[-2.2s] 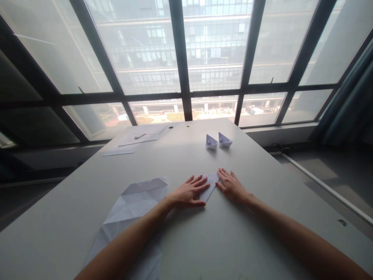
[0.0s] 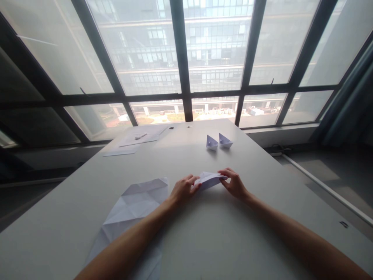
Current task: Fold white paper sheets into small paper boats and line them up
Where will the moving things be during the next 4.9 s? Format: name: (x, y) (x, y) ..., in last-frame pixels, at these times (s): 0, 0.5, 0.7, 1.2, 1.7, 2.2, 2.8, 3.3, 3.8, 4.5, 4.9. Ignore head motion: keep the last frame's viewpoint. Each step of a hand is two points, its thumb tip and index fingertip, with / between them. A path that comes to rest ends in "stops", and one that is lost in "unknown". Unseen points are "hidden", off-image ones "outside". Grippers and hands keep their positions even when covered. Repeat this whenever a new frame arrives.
folded white paper boat: (209, 180) (210, 179) (210, 178) (210, 180) (207, 183) (205, 185) (208, 186) (208, 188) stops
left hand: (200, 183)/(201, 180) (199, 184)/(203, 180) (201, 188)/(205, 184) (199, 184)/(203, 180) (198, 179)/(200, 177) (199, 183)/(200, 182) (202, 192)/(209, 191) (203, 192)/(208, 190) (202, 191)/(208, 184) stops
right hand: (220, 178)/(217, 174) (220, 175)/(220, 166) (220, 175)/(220, 166) (220, 176)/(219, 167) (220, 177)/(217, 176) (214, 192)/(211, 193) (215, 193)/(208, 189) (213, 195)/(211, 193) (213, 198)/(208, 197) stops

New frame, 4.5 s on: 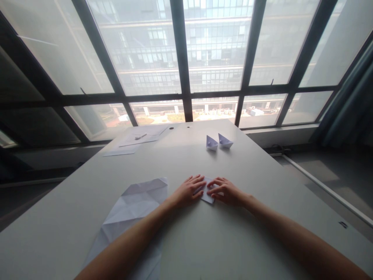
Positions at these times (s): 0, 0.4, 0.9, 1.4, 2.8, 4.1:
right hand: (212, 197)/(207, 196) (212, 196)/(207, 196) (213, 197)/(208, 196) (213, 198)/(207, 196) (213, 197)/(208, 195) (217, 187)/(213, 187)

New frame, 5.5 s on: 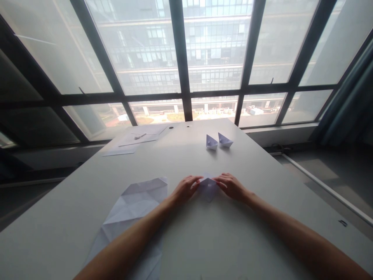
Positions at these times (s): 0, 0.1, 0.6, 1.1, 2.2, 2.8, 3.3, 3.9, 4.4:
left hand: (200, 184)/(204, 180) (199, 183)/(203, 176) (200, 186)/(205, 187) (203, 186)/(206, 187) (205, 193)/(212, 192) (203, 189)/(206, 187) (201, 186)/(205, 184) (200, 186)/(202, 183) (202, 189)/(203, 185)

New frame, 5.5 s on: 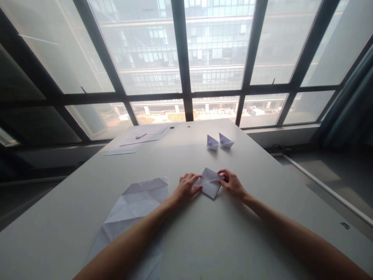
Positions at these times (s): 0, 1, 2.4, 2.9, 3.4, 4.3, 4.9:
left hand: (201, 187)/(202, 179) (199, 178)/(200, 177) (205, 193)/(205, 186) (203, 191)/(203, 185) (203, 186)/(205, 183) (200, 186)/(206, 186) (203, 191)/(209, 189)
right hand: (218, 181)/(217, 175) (218, 178)/(216, 176) (216, 188)/(211, 186) (215, 190)/(211, 186) (215, 185)/(211, 182) (217, 182)/(212, 180) (213, 193)/(211, 196)

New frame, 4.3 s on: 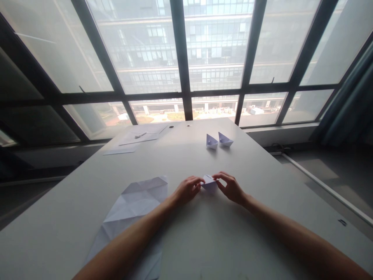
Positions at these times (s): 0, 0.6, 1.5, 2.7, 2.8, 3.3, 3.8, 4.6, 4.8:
folded white paper boat: (209, 182) (208, 184) (208, 187) (208, 187) (208, 187) (207, 190) (209, 194) (209, 192) (209, 191)
left hand: (199, 185)/(205, 185) (203, 190)/(208, 188) (205, 194)/(207, 185) (205, 196)/(209, 182) (205, 192)/(209, 184) (205, 185)/(205, 185) (206, 190)/(208, 189) (204, 186)/(206, 184) (204, 185)/(205, 184)
right hand: (216, 181)/(212, 179) (212, 192)/(210, 194) (211, 192)/(211, 196) (212, 186)/(211, 183) (212, 186)/(210, 184) (211, 188)/(208, 184) (211, 188)/(213, 190) (212, 184)/(213, 187) (211, 183)/(213, 186)

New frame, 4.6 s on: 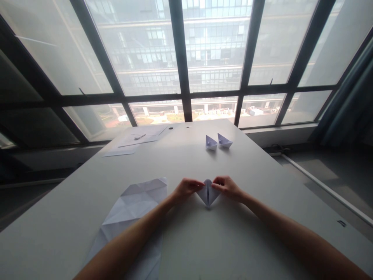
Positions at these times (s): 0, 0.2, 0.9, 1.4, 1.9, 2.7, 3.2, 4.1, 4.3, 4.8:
folded white paper boat: (208, 193) (208, 192) (208, 184) (205, 174) (203, 175) (198, 182) (199, 181) (198, 180) (196, 177) (198, 179)
left hand: (204, 187)/(205, 186) (203, 186)/(205, 185) (200, 180)/(199, 179) (191, 173)/(189, 171) (194, 175)/(191, 167) (198, 177)/(195, 172) (199, 177)/(197, 173) (199, 178)/(198, 175) (196, 176)/(196, 173) (200, 179)/(197, 173)
right hand: (211, 185)/(213, 188) (211, 185)/(213, 188) (215, 177)/(215, 180) (220, 172)/(221, 173) (218, 176)/(220, 178) (199, 180)/(203, 186) (199, 180)/(203, 184) (198, 179)/(202, 184) (197, 186)/(197, 181) (199, 180)/(200, 184)

